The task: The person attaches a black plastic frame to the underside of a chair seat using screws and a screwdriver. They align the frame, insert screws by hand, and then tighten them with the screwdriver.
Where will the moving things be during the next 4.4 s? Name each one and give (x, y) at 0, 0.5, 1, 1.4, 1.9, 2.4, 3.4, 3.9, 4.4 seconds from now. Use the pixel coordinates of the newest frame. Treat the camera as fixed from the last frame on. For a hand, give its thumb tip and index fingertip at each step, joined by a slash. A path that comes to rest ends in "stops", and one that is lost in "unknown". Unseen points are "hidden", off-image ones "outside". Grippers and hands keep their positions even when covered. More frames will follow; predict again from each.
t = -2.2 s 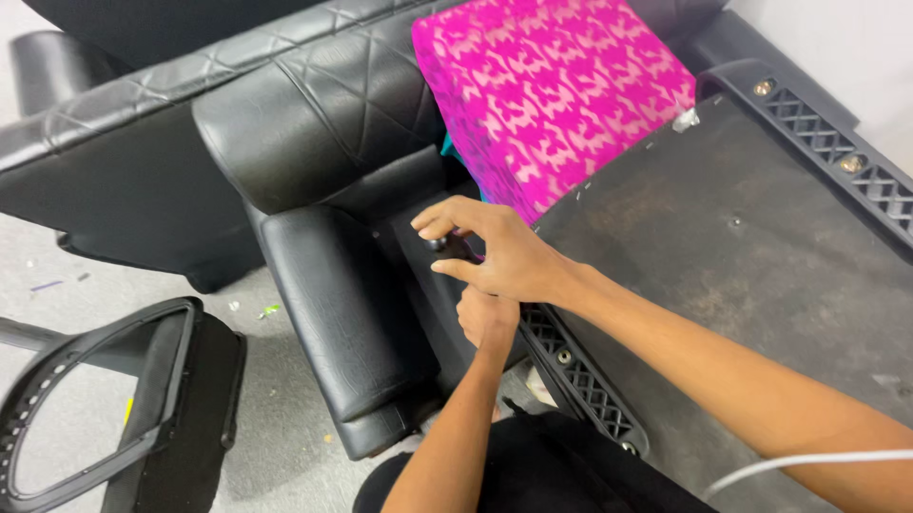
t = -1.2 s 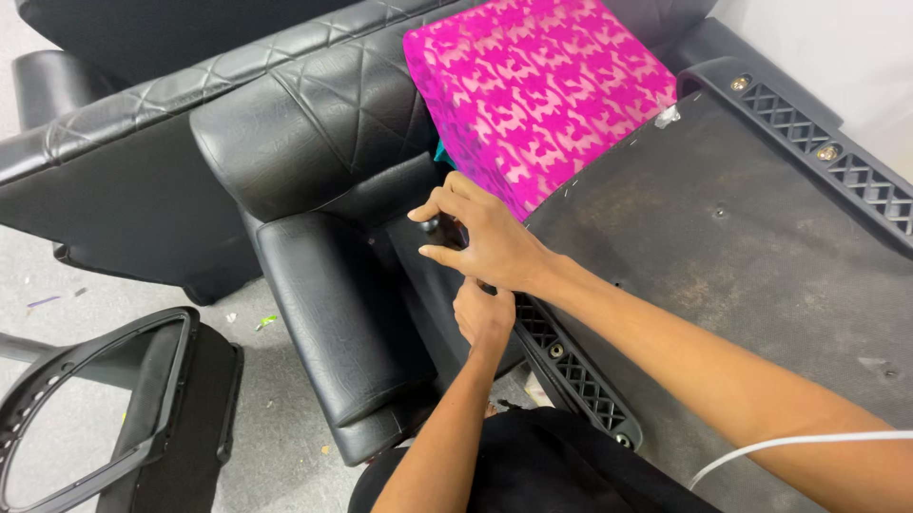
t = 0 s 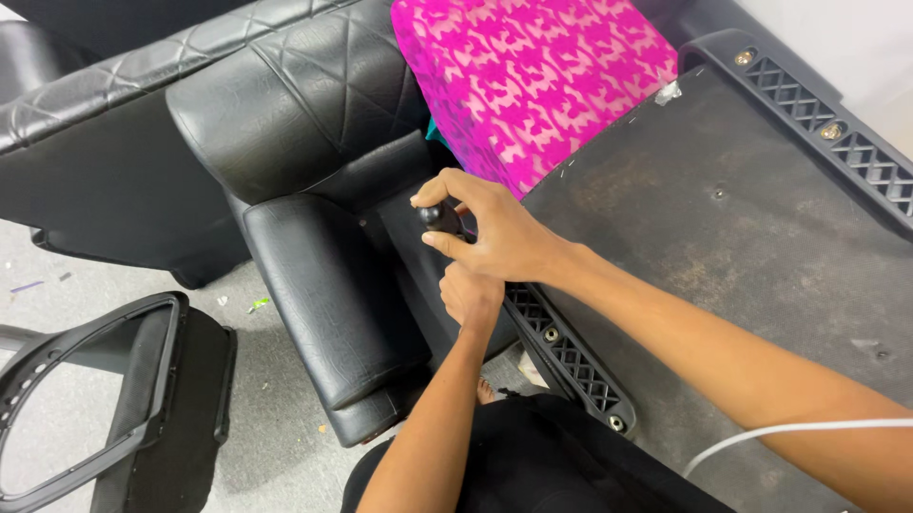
black-handled screwdriver: (447, 224) (443, 223) (445, 213) (448, 202) (458, 205) (446, 212) (446, 208) (451, 219) (439, 229)
right hand: (426, 242)/(422, 203) (417, 254)/(410, 215) (424, 232)/(414, 191) (425, 222)/(419, 179) (430, 228)/(426, 186) (426, 229)/(422, 191) (423, 225)/(417, 188) (422, 241)/(421, 207) (417, 249)/(411, 218)

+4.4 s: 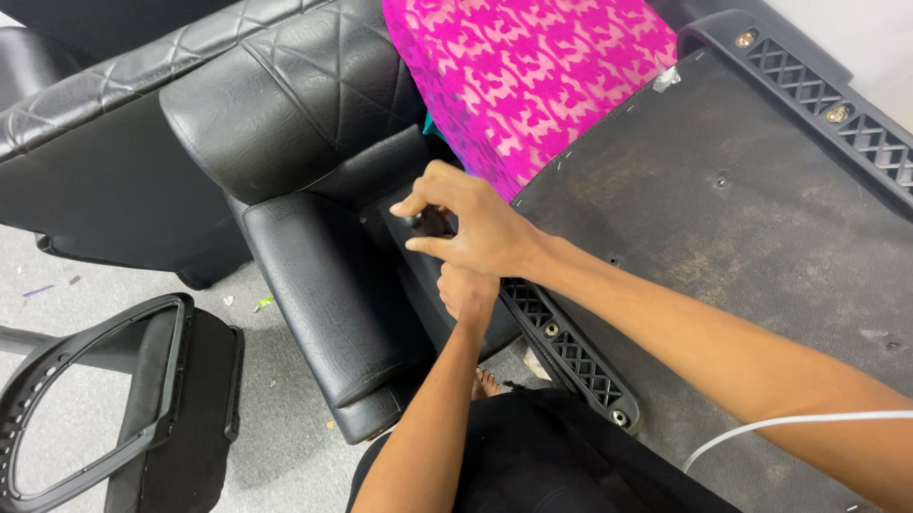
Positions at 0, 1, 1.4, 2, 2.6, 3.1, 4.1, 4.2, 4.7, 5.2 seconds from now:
black-handled screwdriver: (434, 225) (427, 213) (424, 222) (438, 203) (437, 210) (436, 206) (440, 204) (439, 192) (446, 187) (443, 201)
right hand: (412, 245)/(405, 214) (413, 232)/(395, 196) (410, 243)/(388, 207) (424, 227)/(408, 186) (413, 226)/(410, 190) (421, 228)/(410, 182) (418, 215)/(408, 176) (423, 206)/(417, 163) (430, 208)/(413, 163) (423, 222)/(412, 181)

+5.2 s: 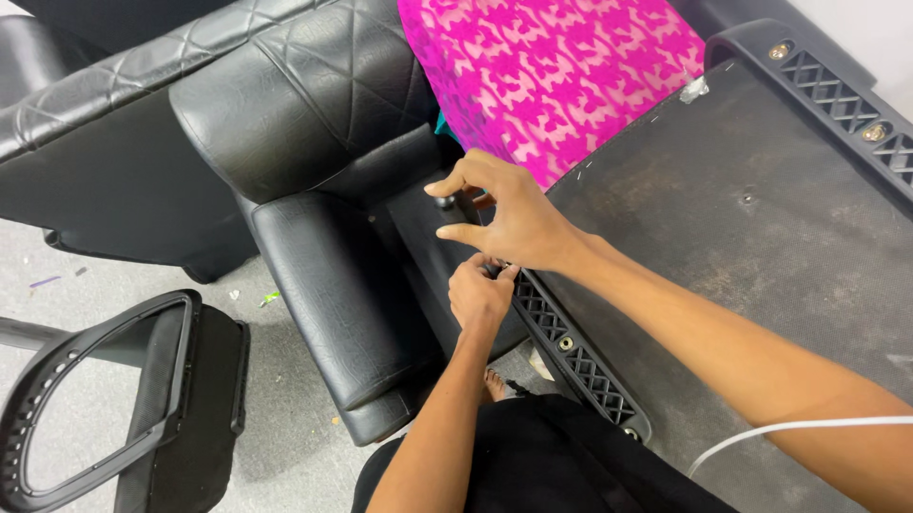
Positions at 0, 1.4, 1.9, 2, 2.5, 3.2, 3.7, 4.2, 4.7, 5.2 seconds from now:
right hand: (441, 235)/(431, 193) (442, 233)/(428, 190) (439, 246)/(419, 209) (431, 247)/(421, 211) (444, 235)/(439, 199) (435, 242)/(430, 204) (437, 238)/(432, 208) (446, 229)/(447, 193) (447, 249)/(432, 204) (447, 237)/(444, 197)

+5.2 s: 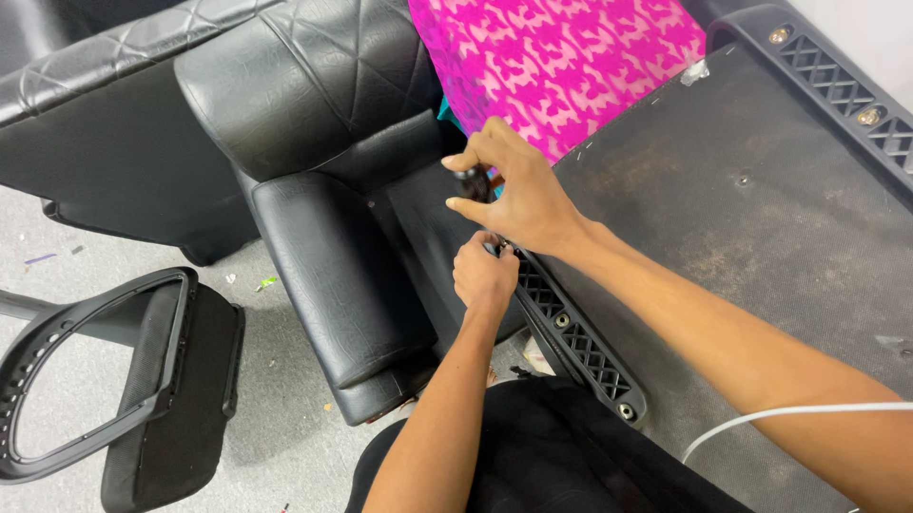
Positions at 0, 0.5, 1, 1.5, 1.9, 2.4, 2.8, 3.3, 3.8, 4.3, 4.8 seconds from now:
black-handled screwdriver: (476, 187) (477, 198) (474, 199) (476, 191) (480, 182) (479, 184) (467, 195) (458, 192) (465, 192) (450, 201) (462, 190)
right hand: (455, 208)/(453, 166) (452, 212)/(440, 168) (447, 216)/(437, 174) (453, 206)/(451, 168) (464, 200)/(454, 153) (460, 202)/(450, 159) (457, 215)/(437, 173) (447, 216)/(429, 173) (448, 218)/(435, 173) (440, 225)/(408, 187) (445, 212)/(435, 177)

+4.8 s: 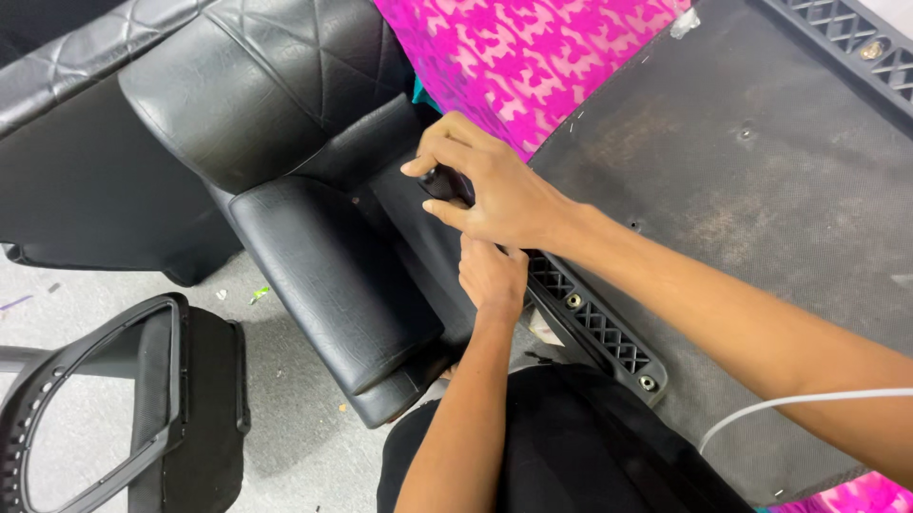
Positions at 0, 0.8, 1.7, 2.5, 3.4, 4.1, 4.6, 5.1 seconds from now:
black-handled screwdriver: (447, 185) (442, 193) (438, 168) (458, 193) (448, 174) (438, 190) (448, 185) (449, 179)
right hand: (432, 211)/(417, 175) (427, 221)/(402, 182) (440, 191)/(415, 153) (434, 214)/(436, 179) (434, 203)/(424, 161) (428, 215)/(403, 175) (436, 209)/(411, 170) (432, 209)/(415, 161)

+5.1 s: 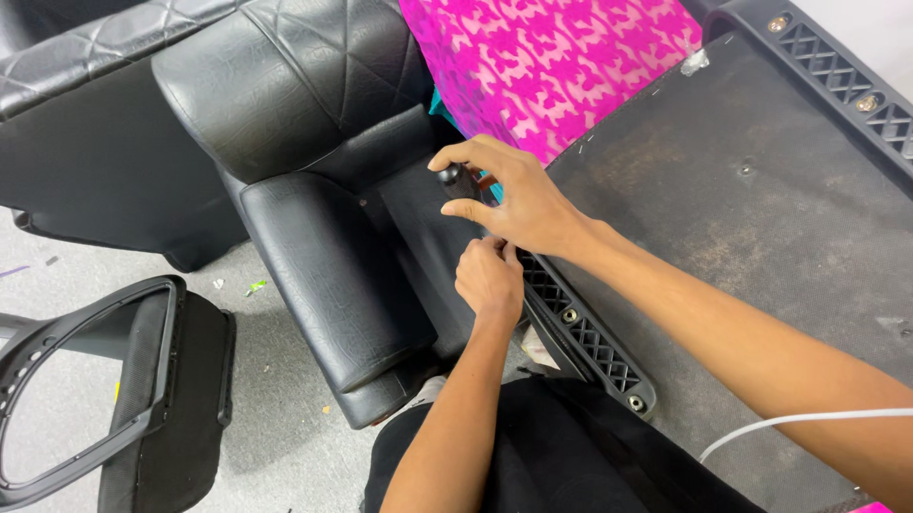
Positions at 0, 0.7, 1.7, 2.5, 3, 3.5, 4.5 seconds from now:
black-handled screwdriver: (464, 187) (459, 188) (458, 192) (462, 192) (462, 190) (450, 203) (439, 204)
left hand: (511, 243)/(505, 247) (521, 244)/(505, 256) (518, 223)/(501, 241) (518, 223)/(501, 232) (520, 237)/(497, 250) (516, 231)/(495, 239) (519, 228)/(477, 232)
right hand: (444, 214)/(434, 166) (444, 216)/(428, 164) (443, 215)/(430, 167) (435, 209)/(436, 175) (449, 214)/(422, 172) (430, 222)/(413, 191) (436, 233)/(409, 196)

